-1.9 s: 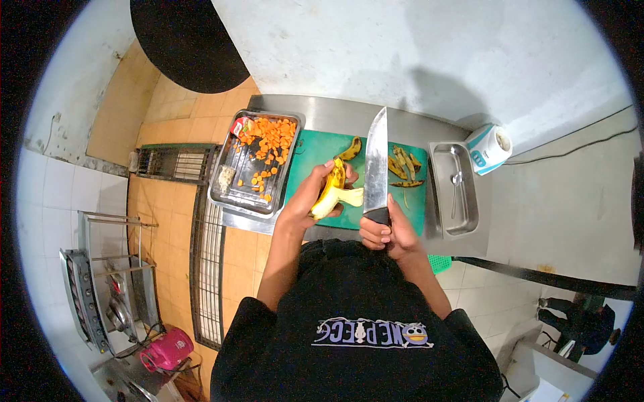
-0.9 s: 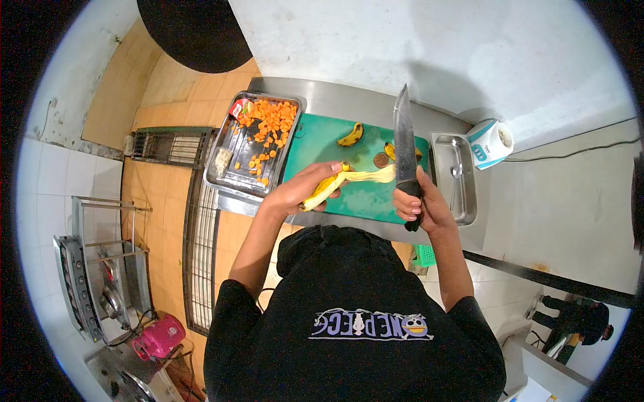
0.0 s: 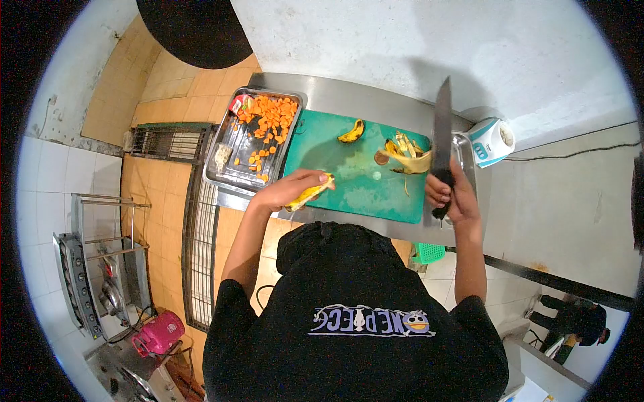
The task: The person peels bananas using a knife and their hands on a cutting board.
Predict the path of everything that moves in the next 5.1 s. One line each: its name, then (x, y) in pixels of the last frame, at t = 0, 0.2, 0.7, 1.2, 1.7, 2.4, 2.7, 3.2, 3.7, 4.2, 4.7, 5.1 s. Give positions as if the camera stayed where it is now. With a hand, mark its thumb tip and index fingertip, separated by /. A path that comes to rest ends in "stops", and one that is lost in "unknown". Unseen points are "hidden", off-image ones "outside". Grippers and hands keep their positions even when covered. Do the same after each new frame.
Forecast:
large knife with black handle: (442, 151) (459, 144) (419, 179) (414, 169) (338, 174) (321, 177) (354, 160) (355, 155) (357, 155) (356, 163) (357, 178) (370, 178)
partly peeled banana: (309, 193) (304, 187) (313, 194) (316, 189) (329, 150) (317, 150) (317, 144) (322, 149) (320, 148) (321, 151) (332, 176) (335, 184)
wide banana peel strip: (411, 162) (437, 148) (412, 159) (395, 152) stops
long narrow banana peel strip: hidden hidden hidden hidden hidden hidden hidden hidden hidden (341, 169) (346, 195) (356, 200)
left hand: (328, 176)/(334, 189) (315, 168)/(326, 178) (317, 174)/(331, 176) (317, 167)/(324, 170) (308, 127)/(327, 130) (279, 140)/(301, 131) (286, 148)/(296, 129) (305, 167)/(295, 141) (282, 158)/(291, 137) (288, 127)/(317, 130) (321, 135)/(349, 151) (333, 143)/(356, 169)
right hand: (453, 154)/(433, 168) (469, 153)/(456, 179) (423, 163)/(414, 168) (416, 172)/(414, 170) (353, 192)/(353, 164) (339, 200)/(345, 161) (363, 173)/(345, 157) (367, 169)/(343, 160) (369, 171)/(344, 171) (369, 176)/(344, 188) (377, 187)/(369, 211) (390, 189)/(389, 214)

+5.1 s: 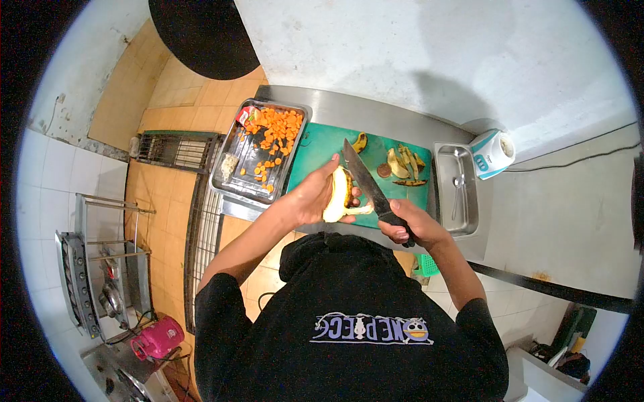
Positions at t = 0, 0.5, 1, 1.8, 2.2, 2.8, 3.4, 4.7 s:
large knife with black handle: (371, 189) (396, 183) (420, 176) (446, 165) (429, 169) (382, 196) (363, 205) (362, 209)
partly peeled banana: (338, 195) (331, 206) (318, 219) (314, 222) (331, 208) (352, 208) (347, 207) (309, 206)
long narrow banana peel strip: (358, 210) (368, 209) (381, 210) (393, 198) (393, 189) stops
left hand: (337, 155)/(358, 180) (346, 169)/(352, 200) (352, 198)/(341, 230) (344, 211)/(323, 241) (353, 201)/(352, 206) (360, 218)/(349, 201) (352, 213)/(344, 198) (310, 194)/(306, 189)
right hand: (391, 199)/(390, 224) (413, 190)/(398, 212) (437, 180)/(410, 197) (459, 173)/(435, 185) (441, 176)/(440, 202) (390, 210)/(393, 209) (372, 220)/(375, 223) (373, 218)/(376, 225)

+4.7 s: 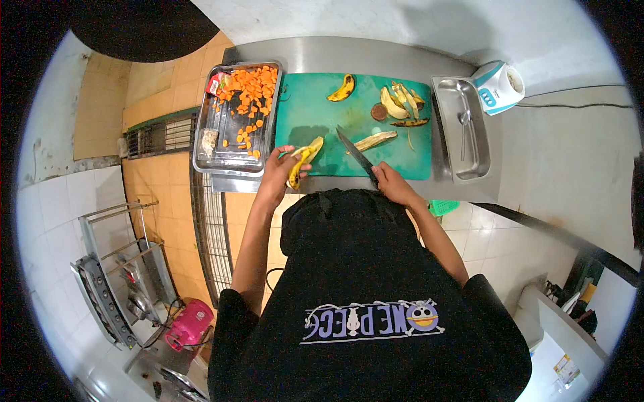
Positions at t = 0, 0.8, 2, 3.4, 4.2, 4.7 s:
large knife with black handle: (360, 159) (423, 136) (396, 131) (378, 118) (366, 114) (365, 126)
partly peeled banana: (299, 167) (315, 147) (310, 137) (358, 163) (349, 145) (353, 158)
left hand: (297, 154)/(293, 149) (307, 134)/(320, 130) (296, 125)/(310, 119) (379, 143)/(379, 137) (354, 140)/(352, 143) (353, 153)/(358, 156)
right hand: (374, 168)/(378, 175) (421, 153)/(416, 156) (386, 149)/(394, 142) (371, 146)/(396, 115) (366, 174)/(371, 127) (369, 170)/(370, 129)

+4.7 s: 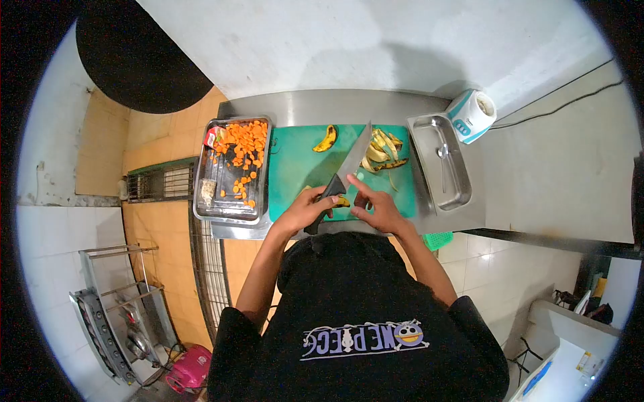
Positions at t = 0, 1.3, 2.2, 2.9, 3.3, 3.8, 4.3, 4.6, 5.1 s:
large knife with black handle: (345, 173) (318, 177) (354, 164) (340, 193) (316, 208) (306, 209) (329, 175) stops
partly peeled banana: (336, 202) (319, 207) hidden (307, 162) (313, 165) (315, 166) (321, 172) (323, 170) (330, 172)
left hand: (336, 198)/(341, 201) (316, 206)/(322, 206) (343, 197)/(334, 179) (290, 150)/(306, 134) (298, 149)/(314, 136) (300, 154)/(320, 136) (305, 151)/(319, 136) (308, 153)/(326, 142) (314, 153)/(336, 152)
right hand: (352, 212)/(350, 175) (396, 167)/(398, 148) (334, 178)/(330, 171) (352, 210)/(348, 177) (337, 222)/(339, 176) (333, 222)/(328, 182) (349, 198)/(329, 184) (348, 186)/(334, 202) (344, 184)/(342, 209)

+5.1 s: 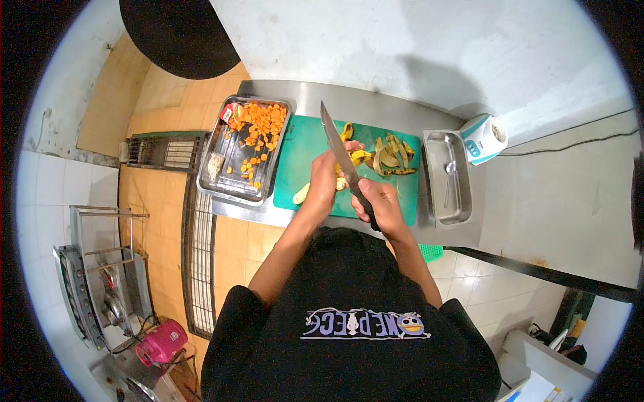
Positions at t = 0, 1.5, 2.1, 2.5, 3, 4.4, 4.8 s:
large knife with black handle: (346, 166) (346, 165) (349, 165) (343, 169) (362, 158) (362, 172) (361, 183)
left hand: (337, 144)/(356, 148) (328, 138)/(353, 143) (335, 142)/(361, 140) (339, 144)/(358, 137) (339, 139)/(360, 133) (346, 168)/(354, 130) (349, 177)/(358, 133)
right hand: (362, 178)/(356, 203) (361, 184)/(341, 180) (366, 184)/(348, 186) (359, 187)/(343, 175) (377, 172)/(362, 192) (378, 185)/(364, 160) (370, 195)/(356, 176)

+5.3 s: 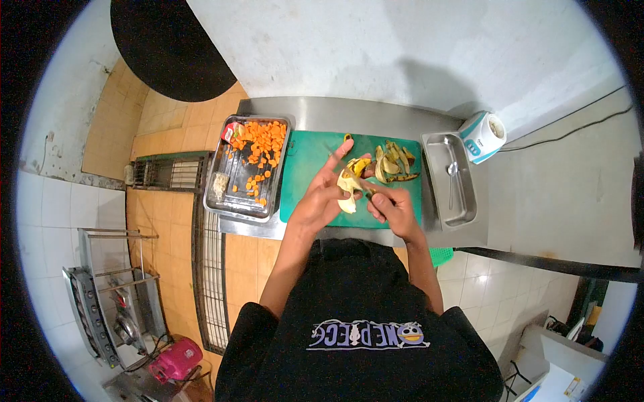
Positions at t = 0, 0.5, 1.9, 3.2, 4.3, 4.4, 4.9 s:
large knife with black handle: (356, 181) (383, 161) (388, 186) (345, 197) (353, 181) (355, 177) (353, 172)
partly peeled banana: (348, 187) (347, 191) (331, 183) (350, 169) (347, 178) stops
left hand: (347, 195)/(353, 144) (356, 185)/(358, 149) (332, 169)/(337, 159) (340, 155)/(354, 145) (341, 160)/(357, 154) (341, 161)/(354, 154) (340, 165)/(354, 157)
right hand: (372, 196)/(358, 181) (395, 175)/(386, 197) (387, 190)/(385, 178) (360, 214)/(370, 195) (368, 196)/(381, 176) (370, 193)/(383, 173) (371, 188)/(383, 169)

